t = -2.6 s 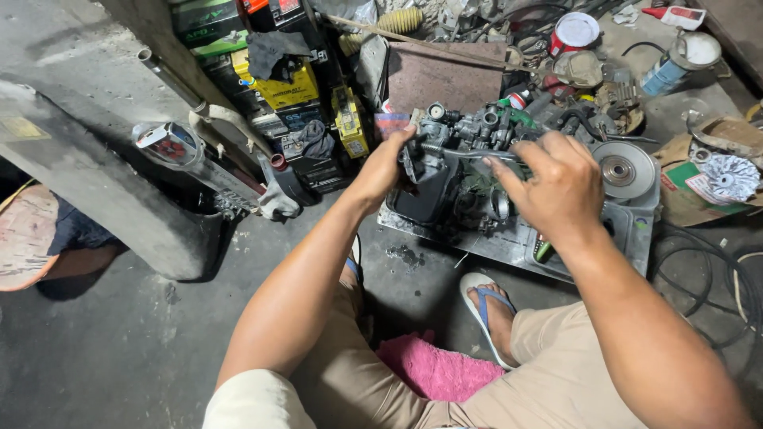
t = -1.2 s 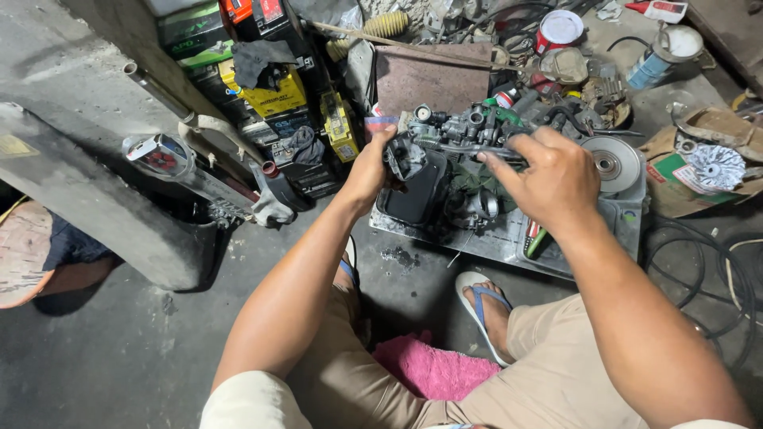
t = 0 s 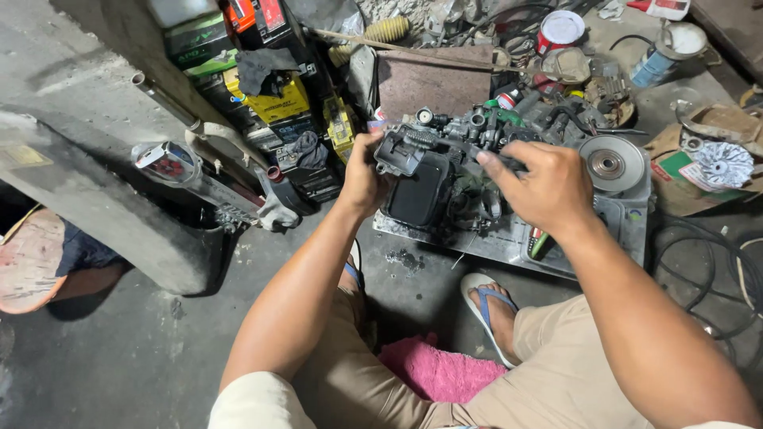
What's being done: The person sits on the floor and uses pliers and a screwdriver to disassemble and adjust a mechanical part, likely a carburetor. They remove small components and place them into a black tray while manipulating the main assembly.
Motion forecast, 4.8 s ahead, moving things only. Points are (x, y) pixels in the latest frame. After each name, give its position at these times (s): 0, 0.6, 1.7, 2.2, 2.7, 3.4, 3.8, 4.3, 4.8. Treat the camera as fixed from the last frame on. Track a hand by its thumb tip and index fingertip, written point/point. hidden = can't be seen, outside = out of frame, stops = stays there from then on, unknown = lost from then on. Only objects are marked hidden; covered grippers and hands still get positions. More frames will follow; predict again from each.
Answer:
metal carburetor float bowl: (398, 154) (398, 141) (401, 141) (401, 143) (406, 151) (410, 153) (414, 138) (406, 133) (401, 135)
green-handled toothbrush: (470, 151) (449, 168) (447, 174) (455, 166) (469, 160) (468, 185) (469, 202) (503, 135) (472, 163)
left hand: (378, 128)/(396, 137) (379, 116)/(395, 121) (384, 121)/(401, 126) (387, 124)/(404, 138) (397, 125)/(409, 140) (399, 131)/(406, 137) (396, 126)/(405, 138) (378, 108)/(396, 115) (380, 113)/(390, 114)
right hand: (489, 163)/(506, 166) (462, 181)/(472, 179) (467, 183)/(469, 189) (472, 172)/(477, 177) (491, 167)/(493, 159) (474, 201)/(481, 189) (474, 208)/(476, 205) (522, 146)/(519, 148) (492, 172)/(494, 168)

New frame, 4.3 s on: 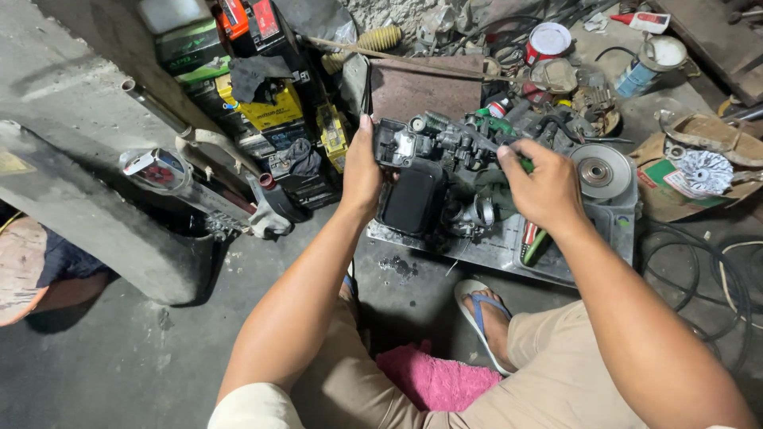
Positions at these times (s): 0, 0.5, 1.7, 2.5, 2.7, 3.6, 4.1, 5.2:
green-handled toothbrush: (489, 145) (459, 173) (467, 167) (469, 172) (473, 162) (471, 164) (481, 165) (471, 172)
left hand: (366, 119)/(384, 126) (369, 124)/(378, 125) (392, 132)/(391, 129) (387, 126)/(390, 125) (382, 123)/(383, 121) (379, 135)/(386, 125) (376, 136)/(385, 131) (391, 138)/(387, 123)
right hand: (508, 156)/(505, 158) (479, 182)/(481, 177) (481, 180)/(481, 167) (483, 182)/(482, 177) (492, 176)/(490, 170) (491, 178)/(495, 172) (488, 176)/(495, 168) (483, 187)/(490, 181)

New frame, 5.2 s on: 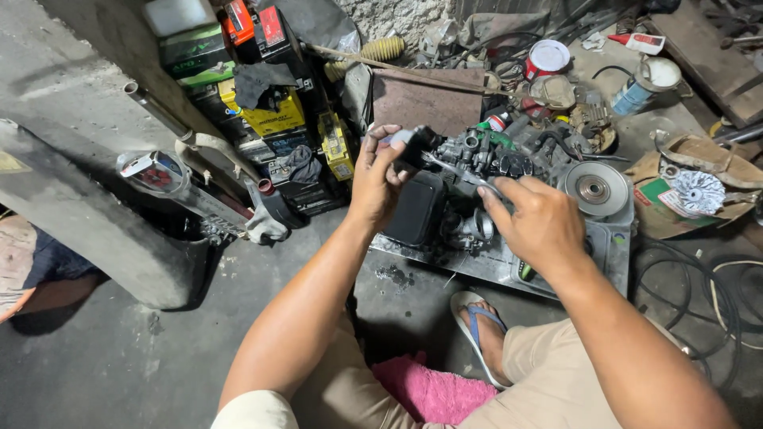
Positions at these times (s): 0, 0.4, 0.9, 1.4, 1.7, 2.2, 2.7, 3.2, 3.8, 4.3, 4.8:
metal carburetor float bowl: (412, 145) (413, 150) (407, 158) (394, 159) (391, 159) (395, 160) (398, 160) (402, 155) (398, 156) (399, 154) (388, 154)
green-handled toothbrush: (477, 180) (455, 194) (454, 189) (446, 201) (453, 192) (435, 212) (436, 211) (464, 191) (466, 192) (444, 191) (459, 191)
left hand: (398, 143)/(394, 128) (413, 160)/(402, 120) (395, 152)/(393, 118) (378, 144)/(389, 117) (368, 146)/(388, 117) (381, 152)/(386, 118) (385, 154)/(389, 119) (391, 137)/(385, 126) (393, 140)/(382, 128) (401, 134)/(388, 131) (385, 130)/(392, 150)
right hand: (489, 195)/(496, 190) (471, 208)/(476, 227) (469, 206)/(473, 205) (467, 216)/(458, 222) (473, 211)/(473, 211) (451, 230)/(448, 221) (450, 232)/(448, 220) (477, 213)/(475, 196) (487, 215)/(486, 199) (460, 208)/(457, 194) (481, 213)/(480, 200)

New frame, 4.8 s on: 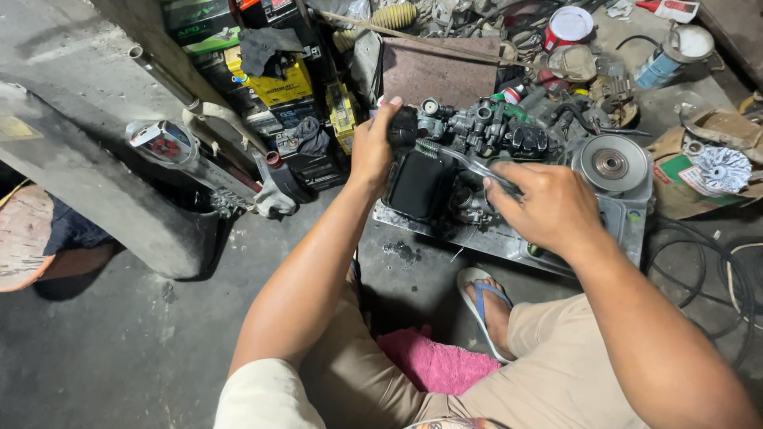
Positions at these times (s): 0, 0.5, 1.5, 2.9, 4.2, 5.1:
metal carburetor float bowl: (402, 127) (417, 133) (426, 126) (431, 115) (427, 106) (420, 106)
green-handled toothbrush: (475, 166) (482, 157) (483, 151) (483, 154) (488, 146) (489, 148)
left hand: (399, 101)/(406, 123) (413, 117)/(425, 111) (416, 124)/(432, 105) (421, 131)/(428, 85) (414, 132)/(420, 76) (408, 136)/(417, 77)
right hand: (497, 188)/(496, 175) (493, 177)/(495, 164) (495, 170)/(493, 159) (493, 172)/(496, 160) (500, 167)/(504, 153) (506, 168)/(500, 162)

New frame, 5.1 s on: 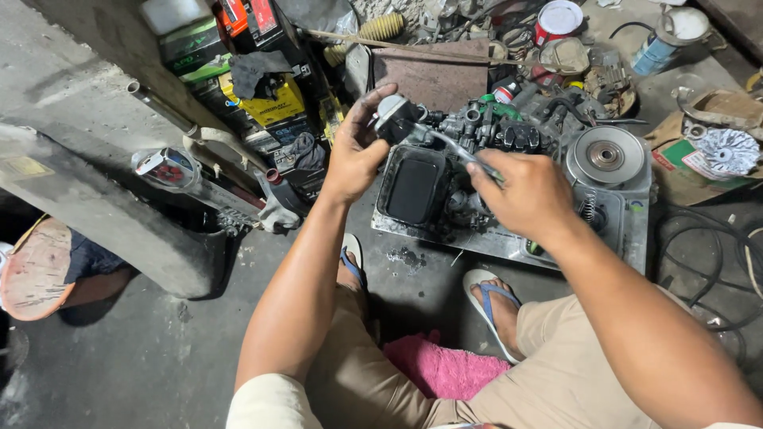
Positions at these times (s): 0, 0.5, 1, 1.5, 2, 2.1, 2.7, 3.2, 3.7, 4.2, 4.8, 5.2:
metal carburetor float bowl: (396, 118) (381, 108) (392, 119) (392, 119) (387, 117) (389, 120) (398, 124) (402, 128) (395, 125) (399, 133) (394, 128) (396, 138)
green-handled toothbrush: (465, 154) (453, 160) (441, 200) (443, 180) (476, 129) (472, 130) (457, 154) (466, 138) (461, 148) (456, 155) (468, 153) (466, 166)
left hand: (388, 148)/(390, 90) (390, 130)/(371, 89) (395, 126)/(379, 103) (391, 131)/(374, 112) (382, 129)/(369, 110) (386, 129)/(373, 111) (401, 142)/(386, 107) (395, 143)/(384, 103) (398, 146)/(382, 101) (406, 155)/(385, 105) (391, 150)/(380, 108) (399, 159)/(385, 115)
right hand: (483, 172)/(478, 167) (465, 176)/(470, 175) (459, 208)/(458, 209) (453, 189)/(457, 188) (501, 152)/(492, 139) (498, 150)/(494, 136) (485, 169)/(476, 158) (487, 158)/(481, 141) (482, 164)/(476, 153) (476, 171)/(472, 156) (489, 165)/(491, 147) (483, 177)/(483, 161)

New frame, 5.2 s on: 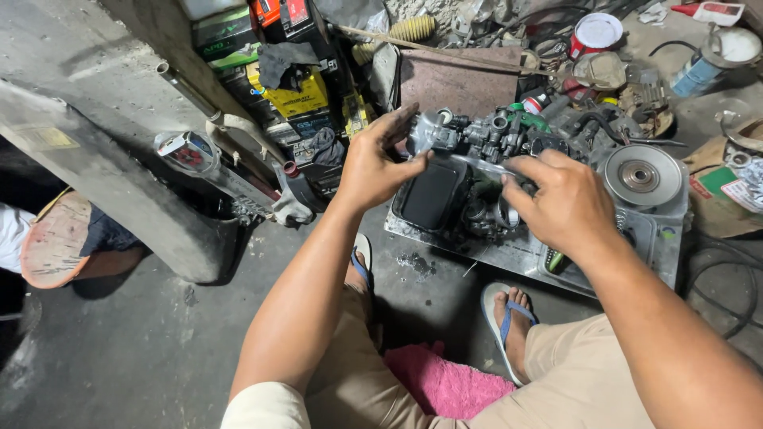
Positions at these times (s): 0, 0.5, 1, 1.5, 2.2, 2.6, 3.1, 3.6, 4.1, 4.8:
metal carburetor float bowl: (424, 136) (416, 115) (407, 114) (425, 117) (424, 114) (428, 116) (411, 110) (416, 113) (423, 119) (426, 111)
green-handled toothbrush: (494, 170) (505, 150) (506, 145) (502, 143) (495, 153) (503, 141) (496, 143) (494, 148) (495, 140) (497, 146)
left hand: (425, 157)/(415, 111) (410, 148)/(407, 98) (408, 144)/(391, 99) (426, 149)/(412, 99) (417, 145)/(406, 98) (423, 149)/(410, 98) (412, 141)/(388, 101) (414, 143)/(393, 102) (422, 149)/(401, 112) (413, 151)/(405, 96)
right hand: (511, 183)/(513, 167) (527, 166)/(532, 152) (522, 164)/(528, 150) (521, 162)/(517, 147) (517, 173)/(512, 160) (521, 163)/(517, 147) (517, 166)/(514, 150) (517, 168)/(513, 155) (516, 162)/(512, 147) (513, 164)/(514, 145)

